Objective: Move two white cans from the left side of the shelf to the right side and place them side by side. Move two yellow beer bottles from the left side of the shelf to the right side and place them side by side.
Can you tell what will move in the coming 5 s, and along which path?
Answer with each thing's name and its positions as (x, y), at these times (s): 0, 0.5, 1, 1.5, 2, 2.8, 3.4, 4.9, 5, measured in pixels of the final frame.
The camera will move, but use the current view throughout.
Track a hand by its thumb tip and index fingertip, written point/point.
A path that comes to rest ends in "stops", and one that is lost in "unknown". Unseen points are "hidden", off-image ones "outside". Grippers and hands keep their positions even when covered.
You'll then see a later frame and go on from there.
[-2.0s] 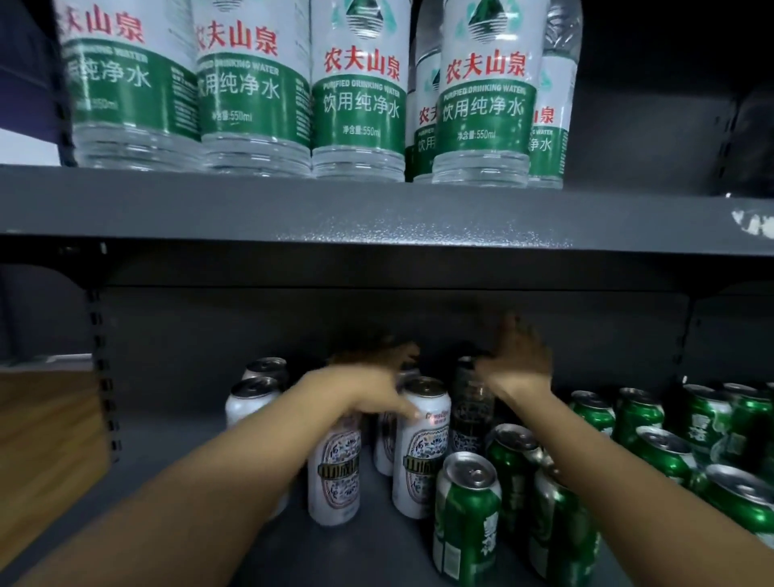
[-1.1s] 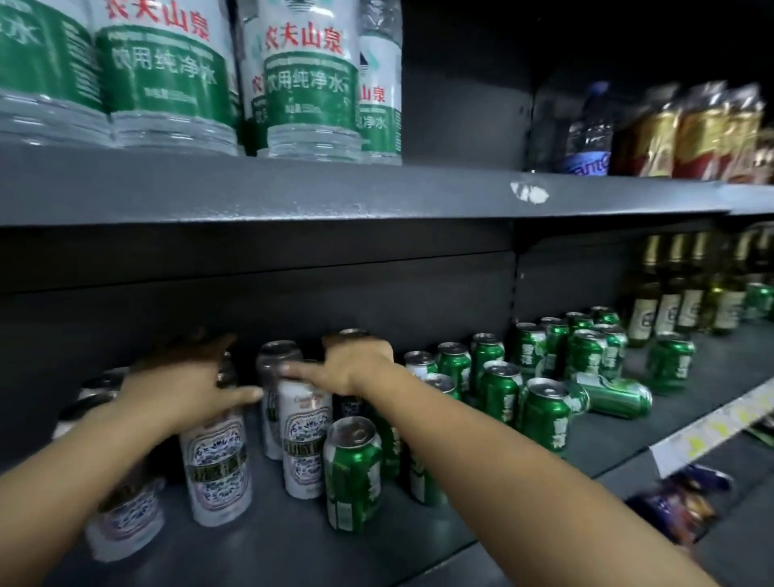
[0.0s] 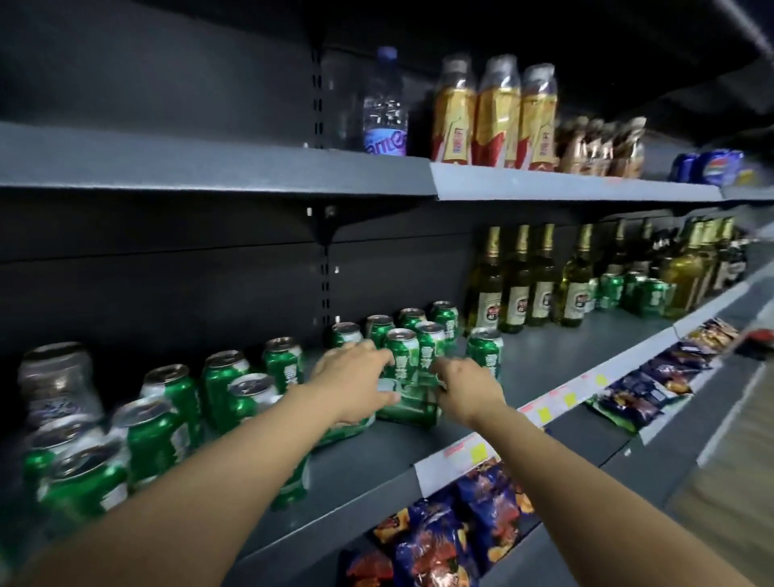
yellow beer bottle: hidden (692, 277) (692, 277) (692, 277) (688, 278) (695, 262) (617, 289) (609, 288) (609, 288)
yellow beer bottle: hidden hidden (718, 271) (718, 271) (711, 269) (715, 264) (637, 281) stops
tall white beer can: hidden hidden hidden hidden hidden (692, 284) (692, 284) (676, 288) (675, 288)
left hand: (401, 391)/(392, 357) (605, 392)/(600, 370) (758, 355)/(741, 341) (713, 304)/(690, 278) (715, 273)/(669, 253) (716, 258)/(689, 249) (630, 280)/(612, 275) (675, 294)/(649, 276) (675, 295)/(644, 276)
right hand: (433, 384)/(430, 367) (644, 390)/(638, 378) outside outside (716, 265)/(729, 254) (715, 271)/(722, 255) (644, 287)/(641, 268) (674, 278)/(671, 257) (674, 279)/(669, 261)

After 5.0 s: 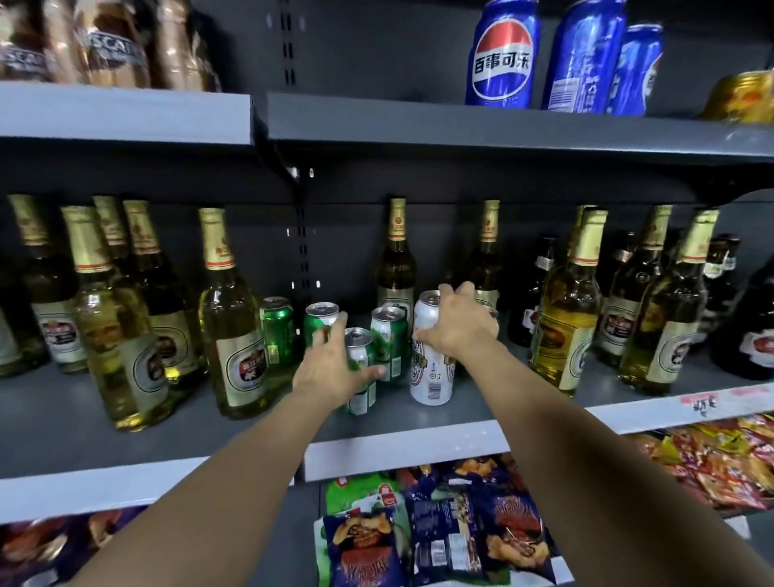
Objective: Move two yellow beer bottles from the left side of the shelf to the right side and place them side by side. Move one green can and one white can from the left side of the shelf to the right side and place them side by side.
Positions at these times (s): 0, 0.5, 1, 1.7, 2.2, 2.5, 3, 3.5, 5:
tall white beer can: (432, 349) (348, 365) outside outside outside outside outside outside outside
green beer can: (358, 372) (276, 369) outside hidden outside hidden outside outside outside
left hand: (384, 367)/(343, 313) (303, 360)/(264, 318) outside unknown
right hand: (415, 331)/(445, 289) (327, 339)/(347, 288) outside outside outside unknown

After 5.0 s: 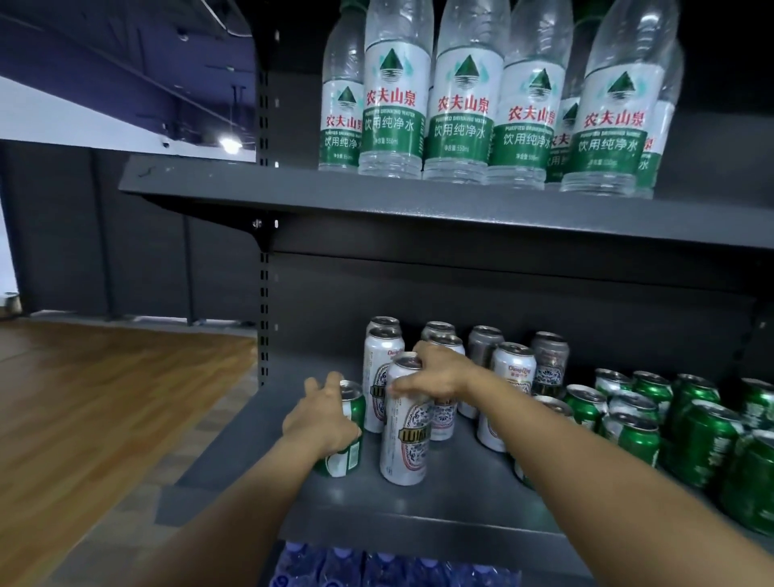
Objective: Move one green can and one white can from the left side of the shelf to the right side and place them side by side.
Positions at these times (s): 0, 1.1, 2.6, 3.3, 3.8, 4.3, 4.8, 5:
green beer can: (340, 430) (535, 450) hidden hidden hidden hidden hidden hidden
green beer can: hidden hidden (631, 389) (633, 393) (635, 397) (678, 393) stops
green beer can: hidden hidden (643, 407) (654, 401) (651, 401) (691, 408) (712, 412) (712, 412)
green beer can: hidden hidden hidden (706, 415) (706, 415) (706, 415) outside outside
left hand: (352, 428)/(340, 382) (565, 454)/(530, 392) (625, 395)/(601, 370) (609, 381)/(616, 360) (625, 391)/(607, 361) (664, 402)/(645, 366) (668, 402)/(651, 364) (666, 400)/(653, 368)
right hand: (386, 387)/(408, 362) (600, 387)/(618, 384) (640, 388)/(635, 371) (652, 392)/(649, 374) (648, 392)/(648, 373) (689, 394)/(682, 372) (748, 367)/(748, 363) (740, 387)/(748, 371)

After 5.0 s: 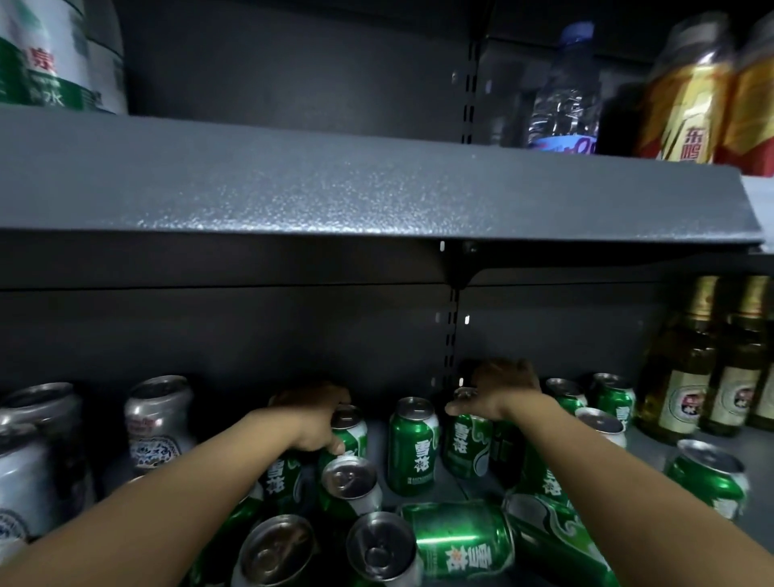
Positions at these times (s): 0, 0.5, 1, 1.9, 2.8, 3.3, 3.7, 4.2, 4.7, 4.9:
green beer can: (350, 493) (350, 493) (350, 497) (297, 395) (273, 375) stops
green beer can: (225, 537) (225, 537) (225, 537) (225, 537) (225, 537) (233, 519) (288, 391) (352, 368) stops
green beer can: (345, 436) (269, 463) stops
green beer can: (412, 444) (412, 444) (412, 444) (412, 444) (412, 444) (412, 444) (412, 444) (412, 444) (345, 463) (345, 465)
green beer can: (467, 433) (472, 441) (412, 455) stops
left hand: (347, 445)/(351, 395) (349, 434)/(353, 381) (358, 510)/(369, 460) (312, 347)/(308, 321) (269, 367)/(252, 322) (243, 539)/(252, 462) (322, 354)/(290, 332) (332, 362)/(330, 338) (338, 458)/(344, 444) (343, 457)/(343, 443)
right hand: (444, 404)/(467, 376) (447, 374)/(455, 354) (515, 385)/(534, 378) (284, 395)/(297, 343) (260, 372)/(288, 340) (260, 382)/(296, 332) (312, 421)/(300, 407) (337, 382)/(359, 342) (334, 375)/(370, 335) (330, 379)/(370, 335)

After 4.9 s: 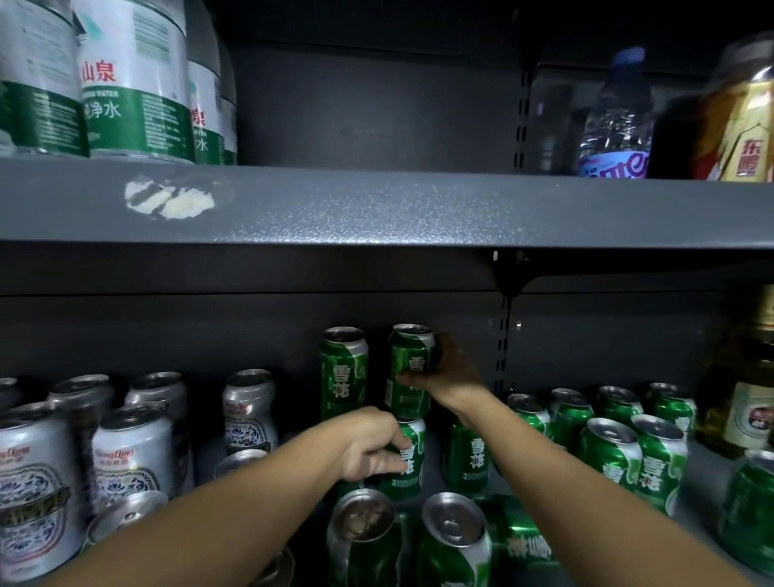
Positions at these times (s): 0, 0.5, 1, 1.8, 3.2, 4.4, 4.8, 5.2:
green beer can: (453, 542) (453, 542) (452, 580) (496, 356) (476, 370) stops
green beer can: (364, 540) (364, 540) (364, 540) (364, 540) (364, 540) (383, 544) (408, 508) (413, 499)
green beer can: (520, 530) (520, 530) (520, 530) (520, 530) (503, 482) (485, 485) stops
green beer can: (404, 458) (404, 456) (422, 461) (422, 461) (422, 461) (422, 461) hidden hidden
left hand: (405, 449)/(402, 438) (400, 459)/(411, 450) (473, 584)/(470, 494) (461, 427)/(451, 402) (535, 493)/(468, 445) (392, 539)/(380, 466) (401, 508)/(426, 442) (424, 493)/(422, 428)
right hand: (393, 377)/(426, 338) (383, 398)/(415, 359) (482, 343)/(482, 369) (472, 382)/(484, 359) (532, 386)/(524, 393) (529, 446)/(527, 432) (426, 484)/(422, 403) (521, 436)/(521, 413)

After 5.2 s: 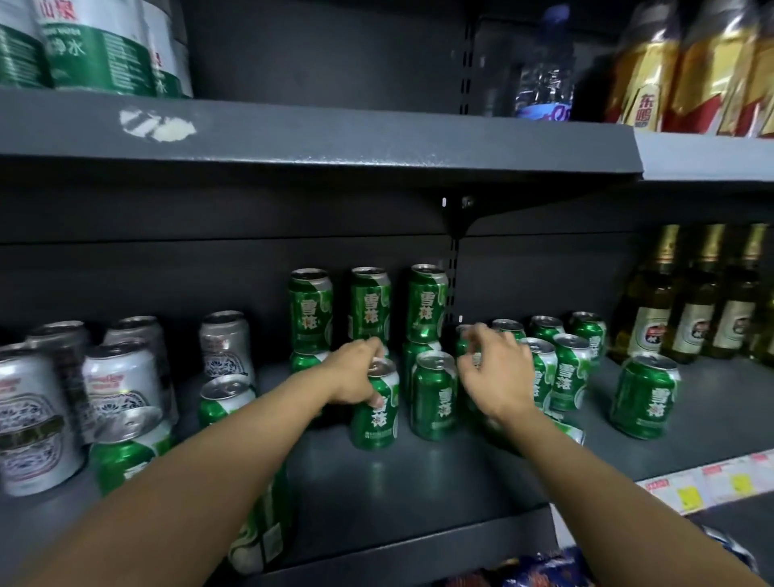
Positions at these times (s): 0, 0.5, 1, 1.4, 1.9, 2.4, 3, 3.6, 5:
green beer can: (547, 431) (507, 382) (326, 314) (288, 325) (304, 406) (308, 406) (311, 410) (310, 412) (318, 414)
green beer can: (227, 401) (227, 401) (227, 401) (227, 401) (227, 429) (232, 362) (321, 320) (311, 328) (313, 329)
green beer can: (260, 523) (260, 523) (260, 523) (260, 523) (260, 523) (260, 523) (260, 523) (260, 523) (405, 315)
left hand: (384, 401)/(383, 352) (430, 330)/(412, 330) (309, 319)/(326, 314) (293, 343)/(294, 318) (243, 431)/(254, 368) (246, 348)/(237, 319) (303, 408)/(293, 372) (315, 407)/(312, 384) (409, 398)/(348, 374)
right hand: (461, 348)/(462, 332) (488, 407)/(489, 344) (379, 248)/(391, 274) (282, 262)/(297, 283) (288, 396)/(312, 363) (282, 314)/(305, 303) (301, 332)/(341, 291) (285, 346)/(325, 316) (388, 325)/(423, 289)

